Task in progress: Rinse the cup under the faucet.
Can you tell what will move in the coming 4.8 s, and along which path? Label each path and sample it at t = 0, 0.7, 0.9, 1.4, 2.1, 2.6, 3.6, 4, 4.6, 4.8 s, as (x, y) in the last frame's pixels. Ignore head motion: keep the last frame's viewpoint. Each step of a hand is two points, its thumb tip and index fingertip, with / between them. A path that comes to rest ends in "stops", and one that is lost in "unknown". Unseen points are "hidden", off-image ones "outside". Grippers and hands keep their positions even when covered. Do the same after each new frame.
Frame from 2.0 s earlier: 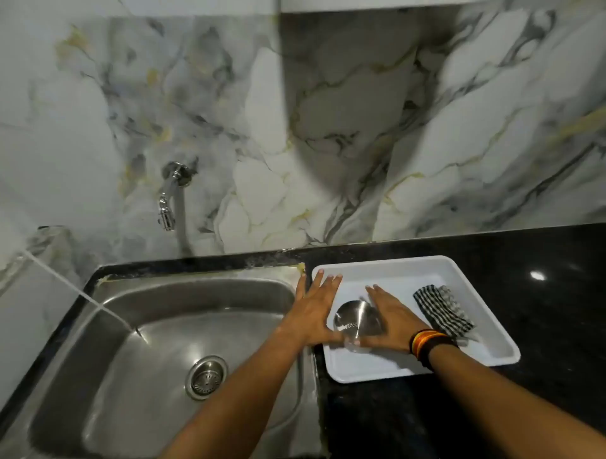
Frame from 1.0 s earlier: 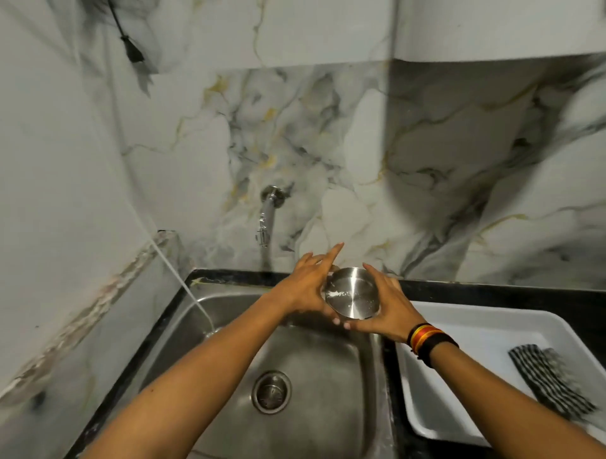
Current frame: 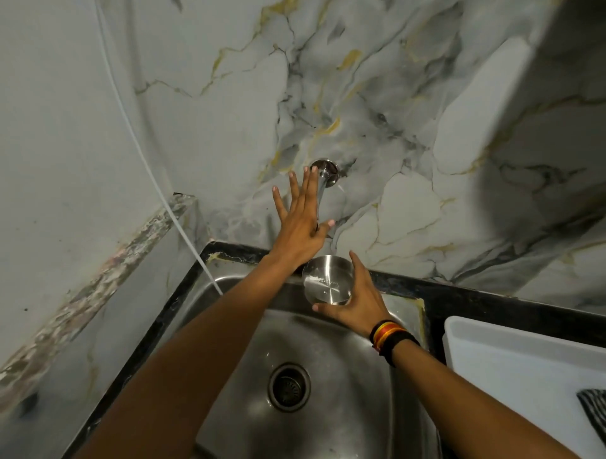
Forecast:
stainless steel cup: (329, 281) (316, 281) (327, 271) (316, 279) (332, 293) (356, 319) (340, 361) (326, 378) (337, 380) (377, 344)
left hand: (332, 217)/(307, 170) (338, 222)/(311, 178) (338, 223)/(313, 179) (336, 224)/(314, 180) (338, 222)/(311, 181) (340, 225)/(337, 181) (342, 238)/(340, 187) (341, 238)/(339, 187) (345, 243)/(344, 190) (355, 242)/(347, 190)
right hand: (311, 308)/(350, 250) (293, 305)/(337, 249) (303, 294)/(349, 245) (293, 302)/(336, 246) (314, 323)/(354, 260) (349, 352)/(363, 280) (351, 393)/(326, 317) (333, 421)/(319, 354) (336, 415)/(329, 348) (360, 361)/(386, 324)

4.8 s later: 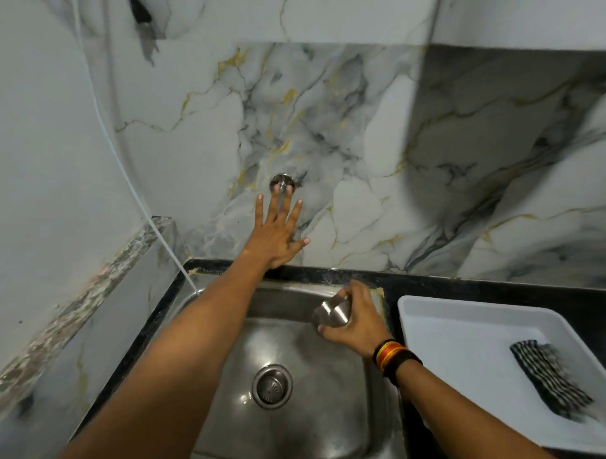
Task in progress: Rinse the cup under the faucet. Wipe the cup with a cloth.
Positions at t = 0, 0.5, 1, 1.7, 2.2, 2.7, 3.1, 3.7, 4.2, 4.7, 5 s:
stainless steel cup: (332, 313) (371, 289) (408, 305) (433, 327) (382, 326) (380, 302) (382, 295) (385, 291) (381, 289) (392, 296) (359, 288)
black and white checkered cloth: (551, 378) (551, 378) (551, 378) (483, 323) (374, 295) (357, 273) (355, 302) (373, 293) (360, 299) (371, 342) (386, 284)
left hand: (309, 237)/(299, 196) (386, 306)/(337, 247) (439, 349)/(383, 264) (455, 366)/(399, 277) (399, 359)/(374, 262) (397, 346)/(360, 242) (402, 348)/(362, 253) (398, 338)/(372, 241) (385, 335)/(367, 248) (390, 348)/(383, 266) (385, 329)/(330, 235)
right hand: (320, 330)/(340, 299) (391, 285)/(393, 266) (498, 332)/(518, 307) (522, 317)/(517, 321) (393, 326)/(377, 302) (388, 307)/(368, 288) (399, 332)/(374, 327) (398, 316)/(393, 316) (411, 327)/(374, 315) (401, 340)/(363, 320) (421, 305)/(393, 266)

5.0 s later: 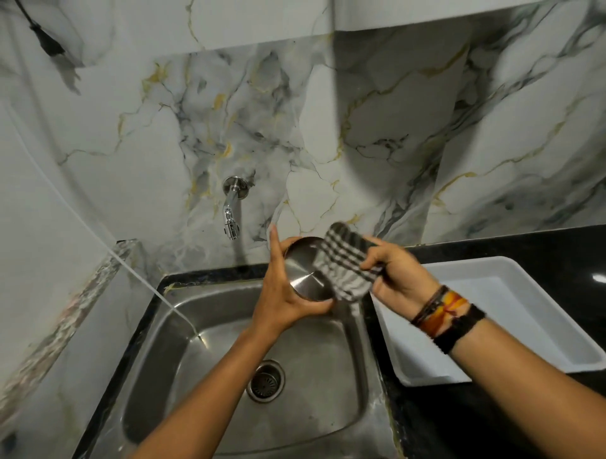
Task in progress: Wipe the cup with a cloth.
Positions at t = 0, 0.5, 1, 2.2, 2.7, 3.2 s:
stainless steel cup: (309, 269) (307, 258) (312, 250) (301, 254) (303, 254) (396, 280)
black and white checkered cloth: (347, 262) (341, 261) (350, 251) (325, 276) (358, 274) (510, 275)
left hand: (338, 301)/(275, 225) (313, 266)/(275, 230) (299, 268)/(268, 244) (309, 271)/(278, 231) (323, 276)/(264, 219) (420, 304)/(353, 244)
right hand: (361, 272)/(335, 242) (349, 269)/(341, 233) (360, 263)/(351, 222) (332, 279)/(328, 237) (365, 286)/(352, 252) (513, 297)/(502, 273)

